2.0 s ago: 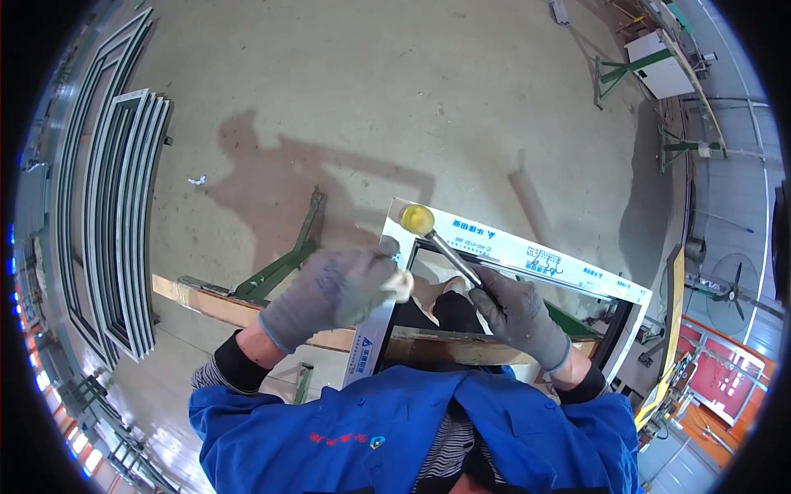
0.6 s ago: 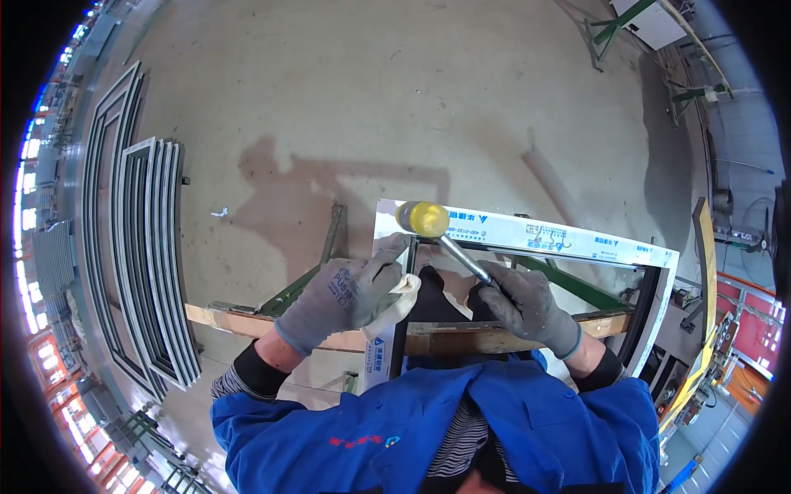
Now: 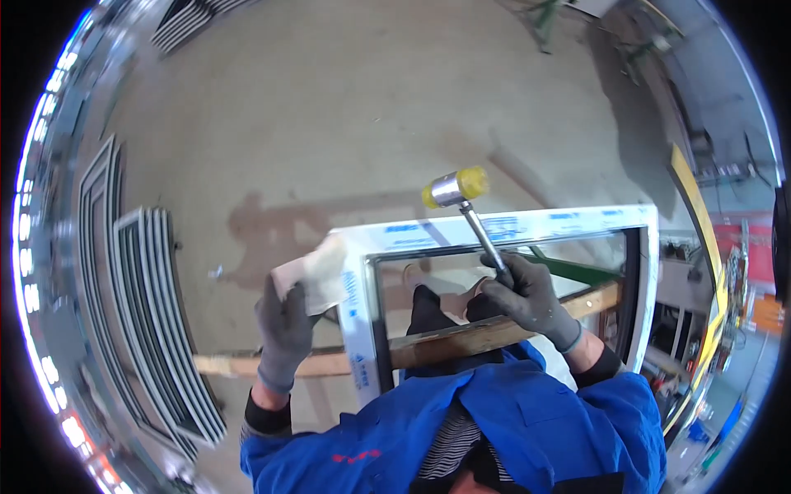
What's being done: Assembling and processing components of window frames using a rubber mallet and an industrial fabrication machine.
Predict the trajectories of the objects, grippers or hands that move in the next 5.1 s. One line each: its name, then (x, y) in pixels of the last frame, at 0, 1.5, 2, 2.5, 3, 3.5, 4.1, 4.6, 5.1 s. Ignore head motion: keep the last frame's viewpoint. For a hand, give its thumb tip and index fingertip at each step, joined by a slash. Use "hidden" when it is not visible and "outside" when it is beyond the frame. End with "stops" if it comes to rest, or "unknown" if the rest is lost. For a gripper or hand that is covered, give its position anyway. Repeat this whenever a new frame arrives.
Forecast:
yellow-headed rubber mallet: (472, 219) (647, 269) (647, 273) (647, 279) (646, 285) (648, 291) (648, 262) (661, 256) (649, 252)
cream wiping cloth: (314, 273) (637, 219) (641, 209) (605, 198) (587, 256) (621, 248) (628, 216) stops
large window frame with white protective film: (494, 228) (494, 228) (494, 228) (494, 228) (536, 242) (589, 240) (645, 220) stops
left hand: (297, 288)/(294, 276) (637, 244)/(637, 232) (635, 242)/(644, 225) (604, 202)/(598, 206) (600, 221)/(600, 229) (636, 221)/(632, 232) (625, 246)/(634, 228) (621, 248)/(627, 230) (620, 243)/(626, 228)
right hand: (485, 287)/(483, 263) (637, 303)/(642, 303) (637, 306)/(641, 305) (637, 308)/(641, 309) (637, 309)/(642, 309) (637, 312)/(641, 312) (647, 300)/(653, 282) (658, 286)/(663, 269) (652, 286)/(654, 271)

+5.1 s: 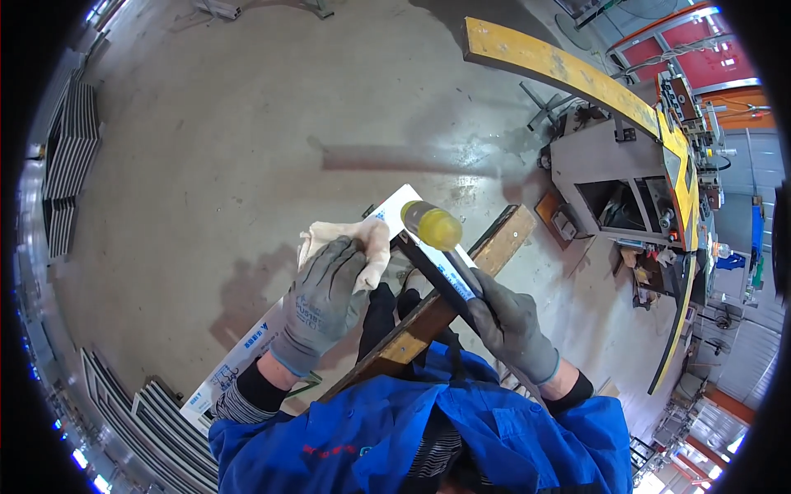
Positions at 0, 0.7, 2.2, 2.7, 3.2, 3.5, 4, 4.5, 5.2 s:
yellow-headed rubber mallet: (446, 247) (471, 240) (444, 252) (447, 243) (460, 246) (451, 247) (484, 248) (483, 255) (483, 257)
cream wiping cloth: (351, 243) (381, 222) (352, 261) (362, 254) (363, 253) (365, 252) (389, 226) (413, 198) (421, 252)
left hand: (365, 283)/(362, 258) (401, 261)/(402, 232) (345, 230)/(345, 227) (352, 218)/(358, 225) (352, 217)/(357, 225) (354, 217)/(360, 224) (386, 258)/(387, 227) (421, 248)/(425, 225) (410, 264)/(403, 243)
right hand: (470, 301)/(469, 270) (480, 298)/(473, 272) (469, 306)/(469, 275) (474, 305)/(474, 273) (481, 308)/(479, 276) (478, 303)/(479, 276) (489, 307)/(485, 281) (488, 313)/(482, 288) (492, 311)/(482, 288)

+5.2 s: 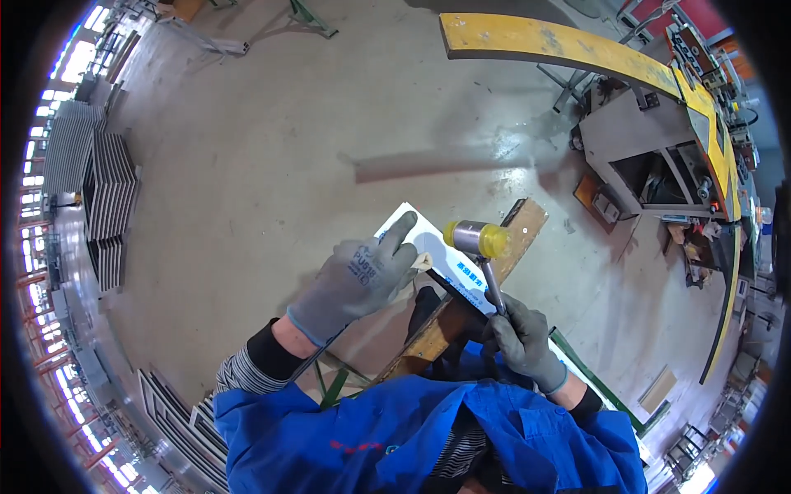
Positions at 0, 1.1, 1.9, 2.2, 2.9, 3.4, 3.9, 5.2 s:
yellow-headed rubber mallet: (484, 262) (440, 233) (487, 248) (485, 241) (448, 234) (428, 212) (460, 227) (486, 344)
cream wiping cloth: (419, 263) (419, 271) (385, 241) (359, 205) (384, 271) (409, 259) (398, 265) (404, 267)
left hand: (410, 276)/(400, 257) (410, 288)/(403, 269) (408, 267)/(406, 239) (368, 211)/(373, 191) (395, 260)/(393, 237) (405, 267)/(405, 246) (414, 253)/(412, 225) (400, 270)/(405, 241)
right hand: (496, 318)/(487, 294) (475, 288)/(472, 256) (492, 310)/(485, 285) (494, 312)/(485, 284) (477, 307)/(470, 276) (453, 288)/(454, 262) (472, 304)/(476, 270) (502, 406)/(506, 382)

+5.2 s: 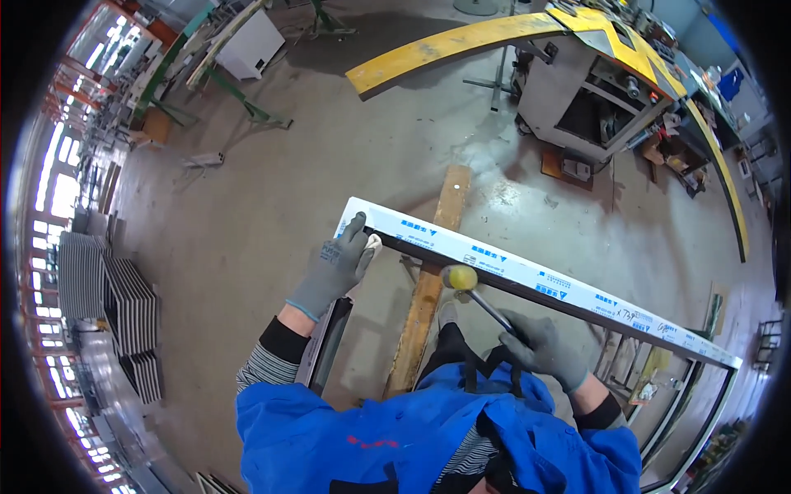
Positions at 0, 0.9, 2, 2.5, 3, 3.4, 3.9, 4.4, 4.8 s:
yellow-headed rubber mallet: (476, 298) (439, 189) (631, 373) (656, 370) (641, 378) hidden hidden hidden hidden
cream wiping cloth: (371, 247) (325, 192) (617, 359) (657, 352) (663, 350) stops
large window frame with white protective film: (476, 256) (476, 256) (476, 256) (476, 256) (476, 256) (476, 256) (589, 485) (598, 486) (601, 492)
left hand: (369, 252)/(366, 228) (331, 211)/(327, 202) (636, 357)/(630, 355) (668, 346)/(669, 339) (655, 385)/(653, 382) (690, 367)/(694, 365) (704, 336)/(705, 325) (697, 328)/(692, 317) (664, 308)/(660, 298)
right hand: (506, 339)/(500, 315) (456, 240)/(452, 221) (623, 388)/(623, 388) (656, 363)/(657, 362) (623, 375)/(629, 377) (620, 457)/(624, 467) outside/(543, 490) outside outside

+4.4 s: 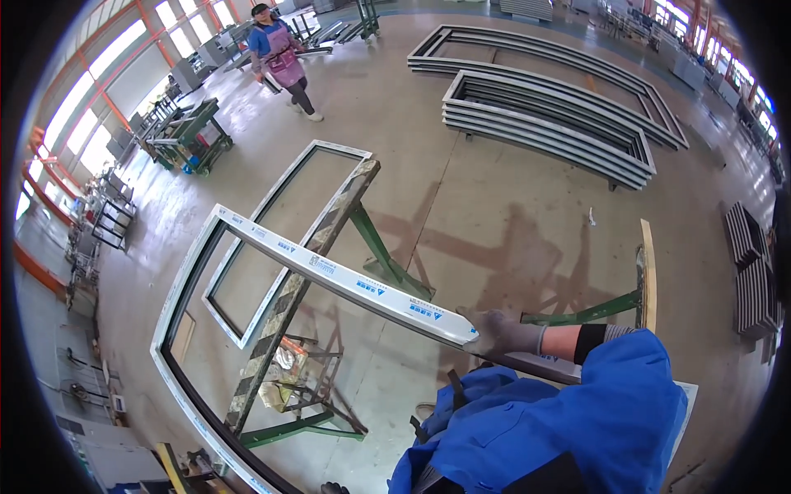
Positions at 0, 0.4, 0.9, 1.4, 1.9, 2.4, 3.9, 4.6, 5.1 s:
large window frame with white protective film: (371, 296) (374, 263) (368, 252) (369, 259) (370, 266) (370, 273) (540, 356) stops
left hand: outside outside/(317, 491) outside/(315, 493) outside/(312, 485) outside/(312, 487) outside/(312, 488) (364, 211)/(356, 195) (395, 184)/(396, 156) (327, 205)/(320, 183)
right hand: (466, 349)/(458, 315) (468, 341)/(466, 309) (471, 339)/(474, 311) (471, 337)/(474, 308) (473, 338)/(474, 312) (471, 340)/(472, 312) (372, 411)/(372, 396) (346, 400)/(341, 390) (349, 402)/(339, 382)

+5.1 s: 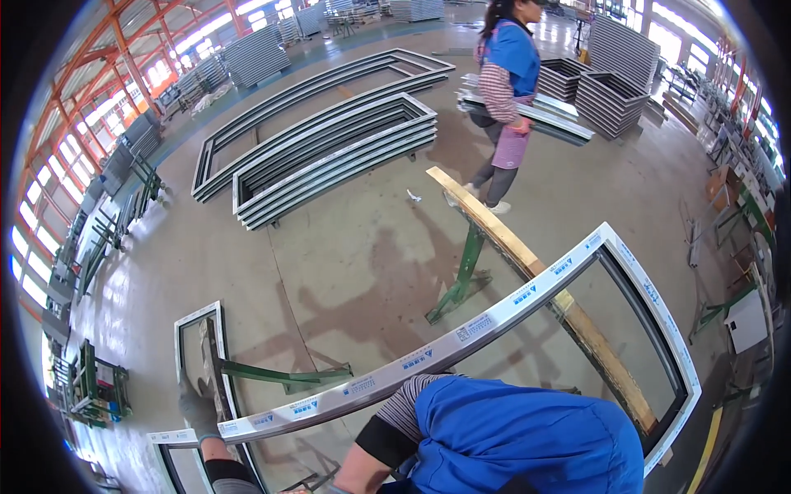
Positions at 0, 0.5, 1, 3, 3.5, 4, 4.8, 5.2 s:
large window frame with white protective film: (414, 364) (243, 431) (248, 429) (284, 166) (317, 121) (297, 146) (273, 121) (274, 121)
left hand: (197, 385)/(180, 373) outside outside unknown
right hand: outside (389, 404)/(357, 379) (396, 373)/(386, 348) (312, 151)/(325, 156) (335, 106)/(345, 113) (333, 126)/(335, 131) (361, 157)/(359, 156) (344, 151)/(348, 153)

